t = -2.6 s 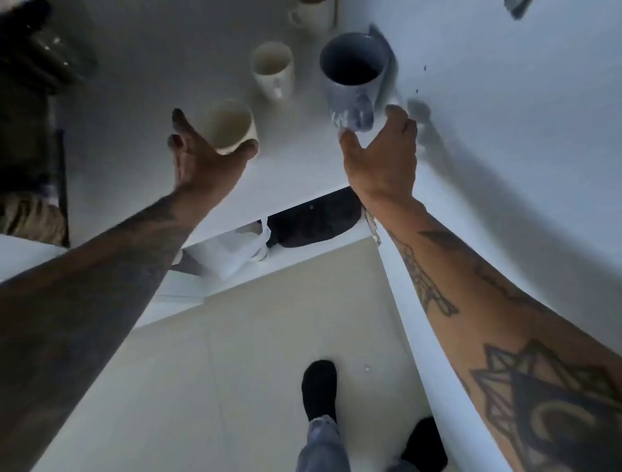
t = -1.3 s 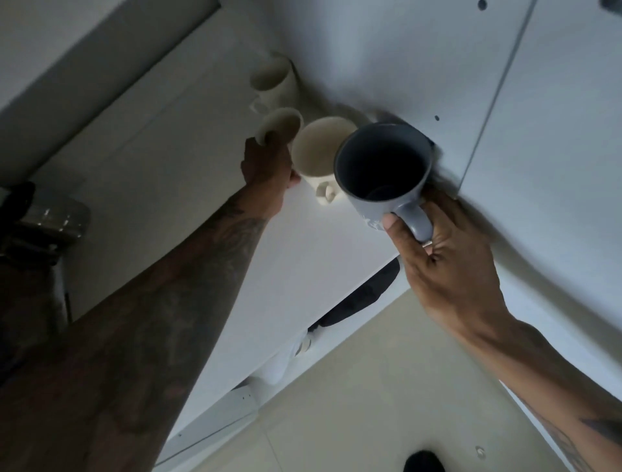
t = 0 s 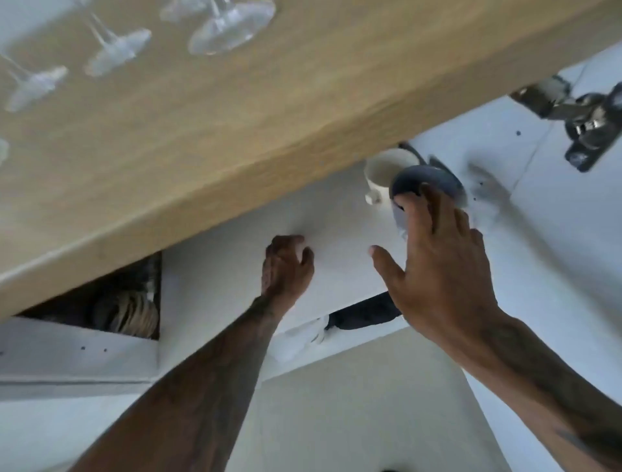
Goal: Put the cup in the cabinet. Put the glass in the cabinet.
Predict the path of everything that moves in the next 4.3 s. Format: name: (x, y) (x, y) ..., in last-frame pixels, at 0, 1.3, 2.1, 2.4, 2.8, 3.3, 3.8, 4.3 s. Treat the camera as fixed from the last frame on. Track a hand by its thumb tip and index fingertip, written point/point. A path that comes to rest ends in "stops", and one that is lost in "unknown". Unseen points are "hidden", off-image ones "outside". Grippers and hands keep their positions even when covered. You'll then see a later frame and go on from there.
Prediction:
left hand: (306, 246)/(301, 237) outside outside outside outside outside outside unknown
right hand: (375, 248)/(401, 195) outside outside outside outside unknown

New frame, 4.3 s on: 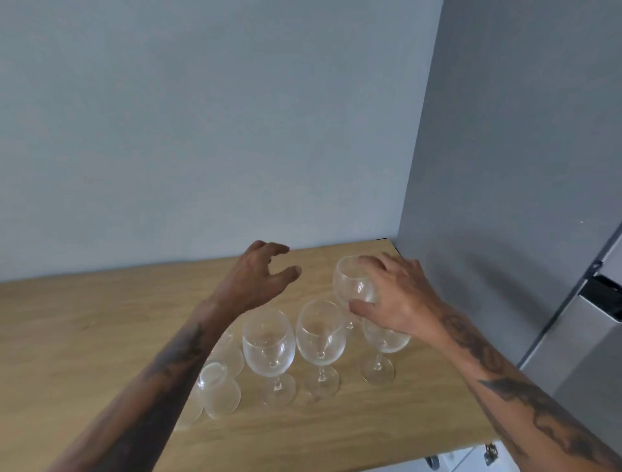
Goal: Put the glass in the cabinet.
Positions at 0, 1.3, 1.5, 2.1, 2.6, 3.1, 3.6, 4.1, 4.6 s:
ribbed glass tumbler: (190, 407) (190, 407) (190, 407) (190, 407) (190, 407) (188, 396) (171, 451) outside (262, 450)
ribbed glass tumbler: (220, 390) (220, 390) (220, 390) (220, 390) (220, 390) (215, 393) (238, 451) outside (296, 442)
ribbed glass tumbler: (178, 359) (178, 359) (178, 359) (178, 359) (184, 357) (195, 349) (195, 349) (195, 349) hidden
clear wine glass: (354, 281) (265, 305) stops
clear wine glass: (386, 326) (311, 294) stops
left hand: (307, 271)/(293, 246) (281, 300)/(269, 269) (278, 282)/(262, 258) (276, 291)/(274, 279) (172, 365)/(173, 341) (177, 420)/(166, 378) outside/(147, 444) outside (279, 459)/(256, 440)
right hand: (350, 307)/(361, 259) (300, 296)/(316, 267) (299, 296)/(317, 264) (293, 285)/(310, 263) (192, 356)/(196, 336) (211, 406)/(211, 365) outside/(235, 420) outside (289, 453)/(296, 421)

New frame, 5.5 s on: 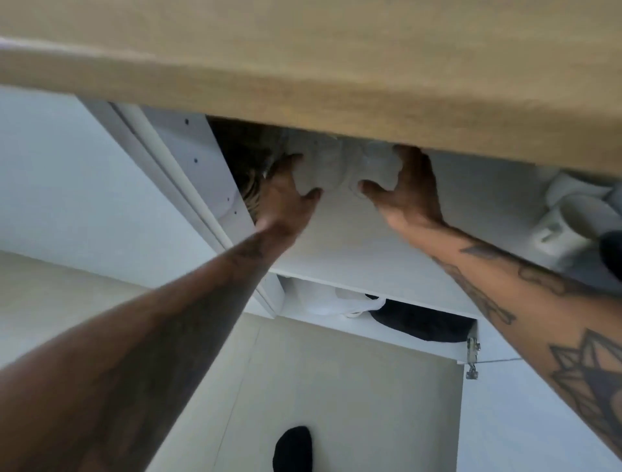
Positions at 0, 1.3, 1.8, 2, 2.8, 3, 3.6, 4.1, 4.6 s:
ribbed glass tumbler: (317, 164) hidden hidden hidden (329, 159) stops
ribbed glass tumbler: hidden outside outside hidden (310, 227) (316, 208) (321, 203) stops
ribbed glass tumbler: hidden outside outside hidden (376, 237) (372, 212) stops
left hand: (320, 187)/(299, 156) outside unknown
right hand: (362, 178)/(398, 148) outside unknown

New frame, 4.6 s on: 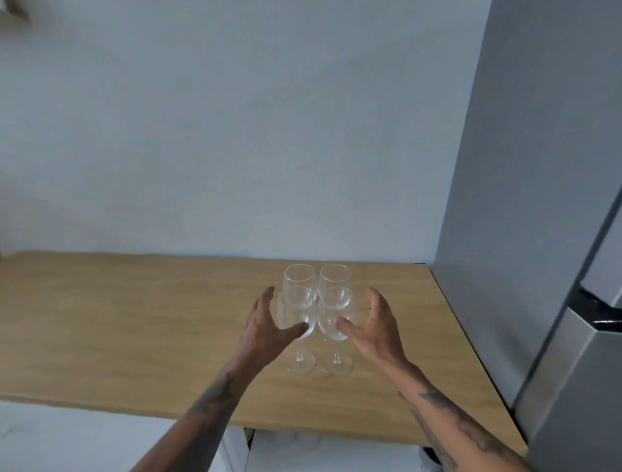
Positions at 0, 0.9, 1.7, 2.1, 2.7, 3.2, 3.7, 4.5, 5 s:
clear wine glass: (297, 314) (316, 368) outside (351, 404) (347, 426) hidden hidden hidden hidden
clear wine glass: (336, 315) (384, 354) outside (388, 405) (386, 431) hidden hidden hidden hidden
clear wine glass: (299, 283) (299, 283) (299, 283) (299, 283) (299, 283) (299, 283) (299, 283) (322, 353) outside
clear wine glass: (334, 283) (334, 283) (334, 283) (334, 283) (334, 283) (334, 283) (334, 283) (387, 340) outside
left hand: (306, 327)/(271, 290) (346, 389)/(303, 341) outside/(344, 463) (367, 414)/(340, 391) (361, 434)/(337, 414) (314, 442)/(291, 409) (302, 289)/(273, 261) (351, 380)/(308, 327) outside
right hand: (336, 320)/(366, 288) (364, 378)/(399, 322) outside/(425, 466) (374, 417)/(399, 396) (372, 436)/(399, 422) (356, 422)/(393, 377) (323, 286)/(355, 260) (366, 366)/(406, 318) outside

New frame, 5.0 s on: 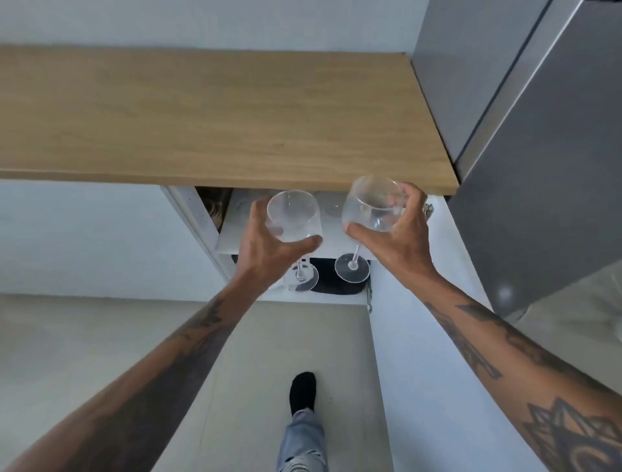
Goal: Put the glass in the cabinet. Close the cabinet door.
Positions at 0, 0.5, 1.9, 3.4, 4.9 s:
clear wine glass: (294, 220) (311, 220) (327, 201) hidden hidden
clear wine glass: (372, 207) (350, 211) (359, 200) hidden hidden
white cabinet door: (447, 350) (447, 350) (420, 316) (298, 228) (285, 213)
left hand: (321, 240)/(279, 199) (326, 228)/(301, 204) (425, 341)/(406, 306) (243, 253)/(240, 218) (254, 167)/(249, 149)
right hand: (349, 226)/(393, 184) (334, 222)/(363, 202) (417, 270)/(415, 272) (317, 241)/(320, 202) (302, 161)/(313, 152)

